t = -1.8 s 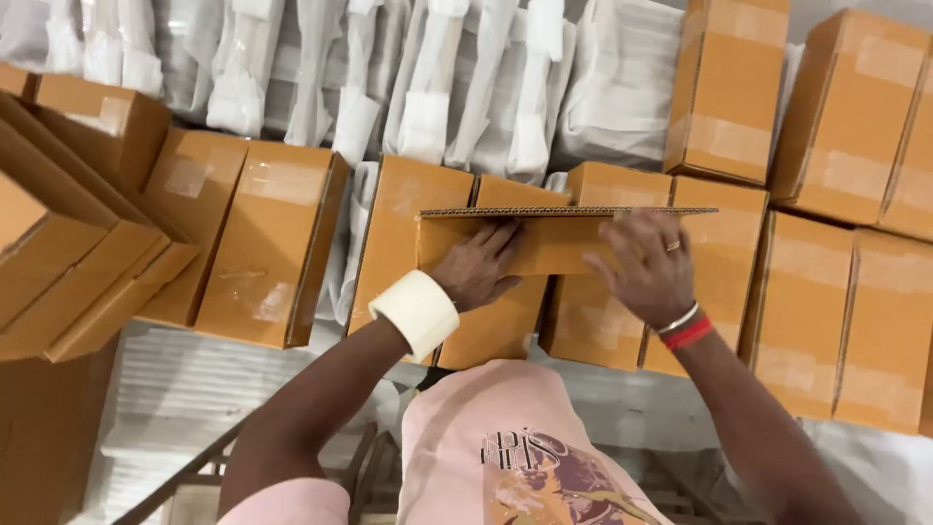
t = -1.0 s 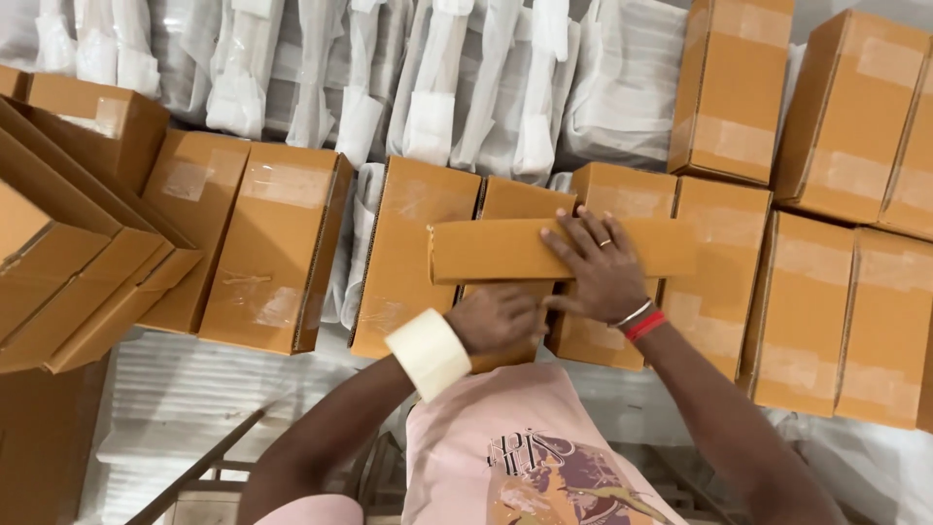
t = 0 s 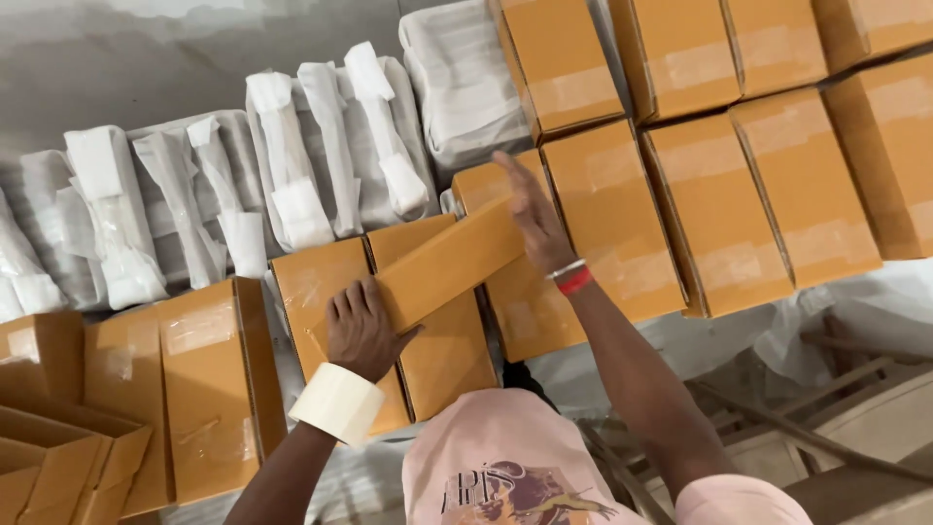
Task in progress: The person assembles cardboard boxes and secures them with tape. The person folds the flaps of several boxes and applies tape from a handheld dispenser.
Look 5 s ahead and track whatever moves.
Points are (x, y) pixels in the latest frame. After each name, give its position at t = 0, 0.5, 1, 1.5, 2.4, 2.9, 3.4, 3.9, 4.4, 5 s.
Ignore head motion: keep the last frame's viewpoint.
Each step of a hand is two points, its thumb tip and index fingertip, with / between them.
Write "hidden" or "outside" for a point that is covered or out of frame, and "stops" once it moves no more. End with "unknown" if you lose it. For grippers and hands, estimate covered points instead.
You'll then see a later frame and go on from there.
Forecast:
brown cardboard box: (445, 270) (451, 261) (440, 272) (436, 275) (437, 283) (428, 288) (409, 283) (405, 267) (409, 258) (436, 262)
roll of clear tape: (338, 404) (413, 212) (483, 182) (495, 206) (519, 251) (518, 258) (514, 241) (524, 259) (521, 277) (514, 275)
left hand: (421, 328)/(366, 278) (472, 131)/(472, 126) (462, 208)/(473, 194) (471, 164)/(471, 175) (471, 196)/(444, 186) (486, 198)/(486, 189) (495, 283)/(448, 209) (480, 259)/(439, 200) (477, 266)/(443, 209) (494, 277)/(460, 209)
right hand: (508, 205)/(504, 159) (490, 251)/(507, 175) (478, 230)/(510, 178) (503, 247)/(509, 185) (512, 238)/(517, 213) (514, 252)/(520, 224) (507, 232)/(521, 202) (519, 262)/(515, 258) (500, 255)/(524, 274) (504, 260)/(508, 252)

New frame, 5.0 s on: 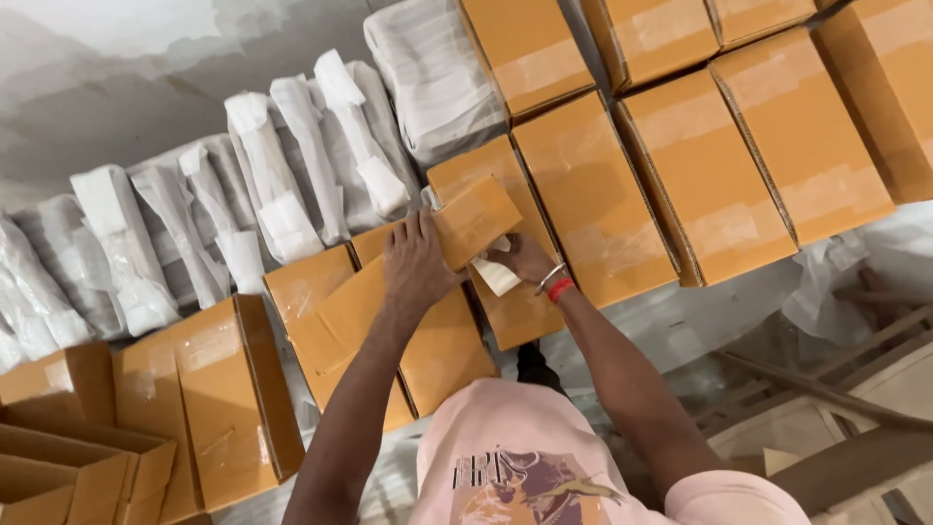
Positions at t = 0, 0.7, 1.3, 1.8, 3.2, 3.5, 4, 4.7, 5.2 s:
brown cardboard box: (415, 265) (427, 262) (427, 262) (414, 263) (406, 242) (415, 239) (454, 222) (454, 222) (435, 229)
roll of clear tape: (497, 268) (514, 287) (530, 317) (525, 342) (460, 248) (424, 340) (466, 289) (389, 329) (383, 331)
left hand: (469, 274)/(426, 211) (545, 278)/(547, 269) (526, 273)/(530, 273) (500, 252)/(508, 222) (430, 161)/(438, 160) (431, 165)/(435, 186) (447, 272)/(435, 244) (318, 252)/(315, 260) (331, 274)/(311, 274)
right hand: (484, 255)/(489, 246) (519, 280)/(515, 266) (529, 279)/(523, 282) (526, 321)/(514, 316) (489, 221)/(474, 223) (429, 306)/(417, 301) (477, 270)/(456, 256) (390, 328)/(386, 304) (386, 323)/(383, 299)

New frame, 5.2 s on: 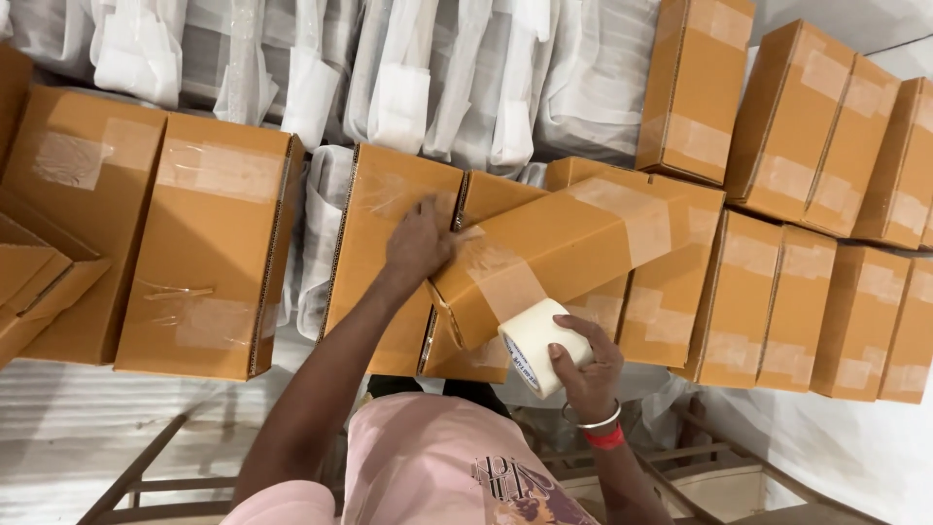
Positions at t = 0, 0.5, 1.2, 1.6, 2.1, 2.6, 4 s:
brown cardboard box: (561, 251) (549, 252) (675, 258) (720, 258) (725, 262) (743, 270) (765, 269)
roll of clear tape: (544, 349) (537, 344) (649, 317) (726, 300) (635, 306) (599, 310) (592, 342)
left hand: (474, 239)/(442, 219) (479, 246)/(466, 243) (580, 309)/(598, 241) (631, 285)/(658, 212) (635, 281)/(654, 213) (684, 330)/(685, 319) (696, 259)/(712, 244)
right hand: (554, 345)/(562, 321) (546, 345)/(555, 320) (652, 307)/(669, 290) (736, 291)/(723, 280) (640, 283)/(632, 275) (621, 290)/(614, 277) (617, 345)/(610, 329)

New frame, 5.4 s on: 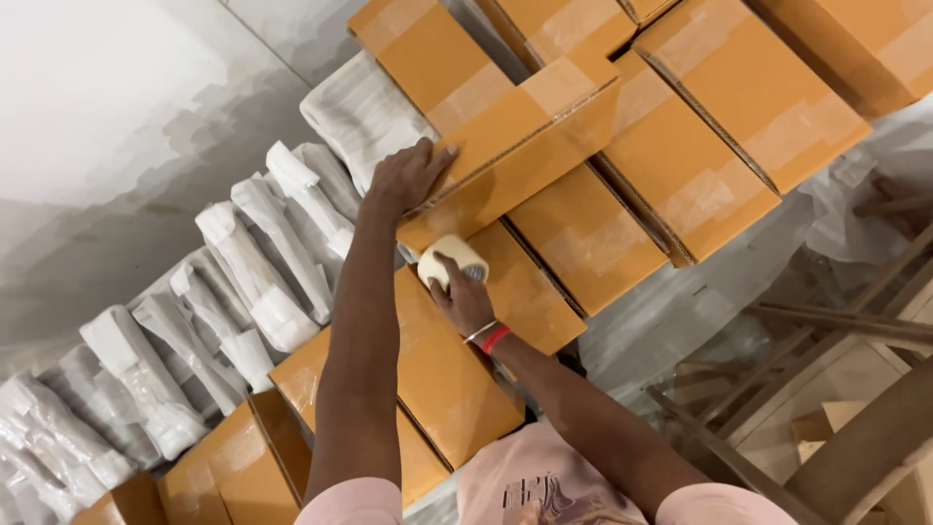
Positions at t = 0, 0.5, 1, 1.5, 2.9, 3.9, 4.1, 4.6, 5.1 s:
brown cardboard box: (510, 153) (510, 151) (504, 147) (506, 153) (321, 69) (382, 43) stops
roll of clear tape: (452, 265) (453, 240) (461, 246) (500, 260) (633, 267) (631, 235) (595, 184) (495, 253) (409, 439)
left hand: (452, 143)/(429, 164) (448, 145)/(427, 165) (445, 148)/(423, 163) (462, 160)/(436, 172) (336, 142)/(346, 137) (467, 71)/(448, 77) (573, 153)/(557, 155) (468, 266)/(461, 268) (399, 411)/(388, 388)
right hand: (431, 278)/(436, 251) (447, 279)/(421, 260) (452, 289)/(433, 269) (489, 285)/(478, 281) (622, 250)/(615, 259) (628, 220)/(622, 232) (594, 160)/(584, 167) (509, 262)/(490, 185) (427, 418)/(396, 377)

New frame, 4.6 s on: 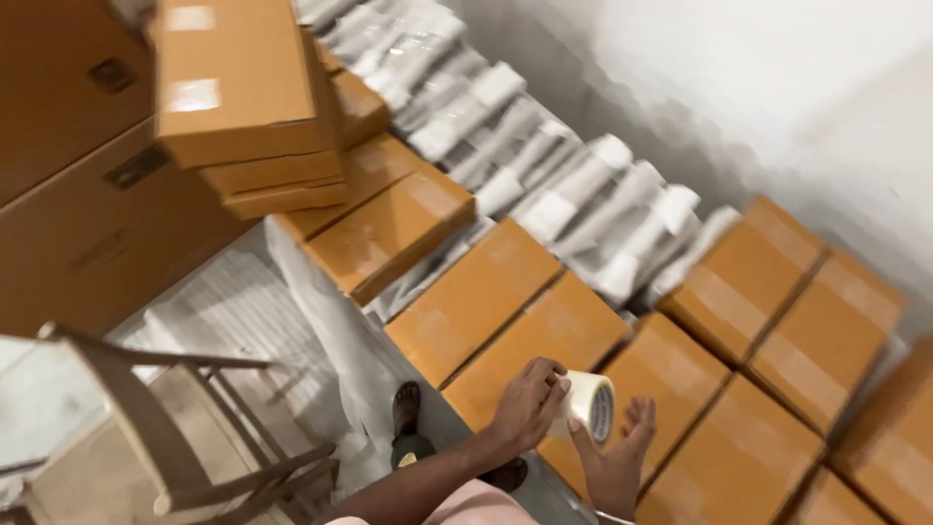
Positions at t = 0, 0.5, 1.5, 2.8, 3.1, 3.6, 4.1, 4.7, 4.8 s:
roll of clear tape: (585, 407) (405, 350) hidden (277, 284) (280, 274) (286, 257) (293, 240) (303, 263) (302, 263)
brown cardboard box: (236, 73) (236, 73) (240, 47) (447, 306) (444, 332) (463, 350) (499, 270) (495, 263) (494, 258)
long white foam-wrapped part: (573, 190) (573, 190) (573, 190) (573, 190) (573, 190) (577, 167) (606, 97) (573, 254) (549, 256)
left hand: (568, 383)/(561, 376) (433, 340)/(450, 326) (188, 195)/(177, 183) (343, 247)/(346, 243) (354, 277)/(352, 263) (363, 293)/(364, 281) (381, 187)/(393, 177) (372, 190)/(396, 187) (378, 189)/(401, 186)
right hand: (575, 422)/(644, 393) (429, 365)/(446, 327) (245, 71)/(250, 88) (522, 178)/(535, 184) (548, 177)/(560, 191) (567, 149)/(573, 159) (595, 111)/(636, 73) (513, 237)/(518, 193) (498, 240)/(502, 203)

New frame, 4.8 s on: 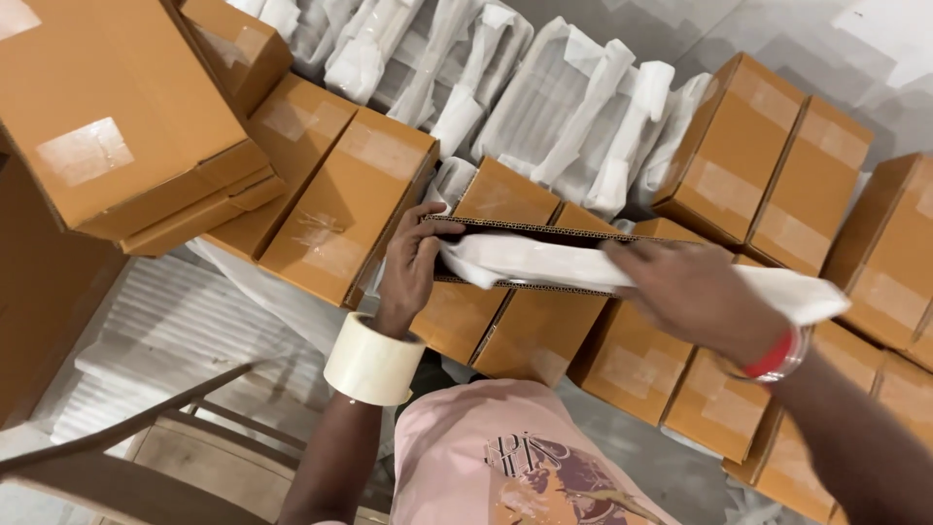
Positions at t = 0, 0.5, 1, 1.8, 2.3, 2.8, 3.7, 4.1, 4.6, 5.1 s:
roll of clear tape: (373, 360) (371, 368) (367, 363) (385, 396) (350, 355) (364, 327) (456, 319) (456, 312) (445, 301) (456, 263)
brown cardboard box: (542, 260) (545, 267) (531, 266) (570, 267) (581, 272) (518, 258) (504, 259) (507, 253) (495, 250) (514, 248)
long white foam-wrapped part: (641, 274) (566, 266) (523, 262) (550, 262) (587, 265) (533, 256) (518, 244) (516, 244) hidden hidden
left hand: (430, 240)/(455, 228) (428, 252)/(448, 240) (416, 258)/(436, 239) (434, 275)/(409, 250) (492, 338)/(463, 281) (483, 275)/(437, 270) (587, 292)/(603, 232) (587, 296)/(606, 233) (597, 277)/(555, 277) (617, 282)/(606, 255)
right hand: (619, 294)/(609, 244) (547, 287)/(548, 248) (602, 286)/(608, 281) (486, 285)/(494, 235) (493, 285)/(500, 238) (638, 285)/(681, 274) (606, 291)/(638, 267) (608, 296)/(634, 266) (630, 290)/(615, 270) (620, 276)/(618, 248)

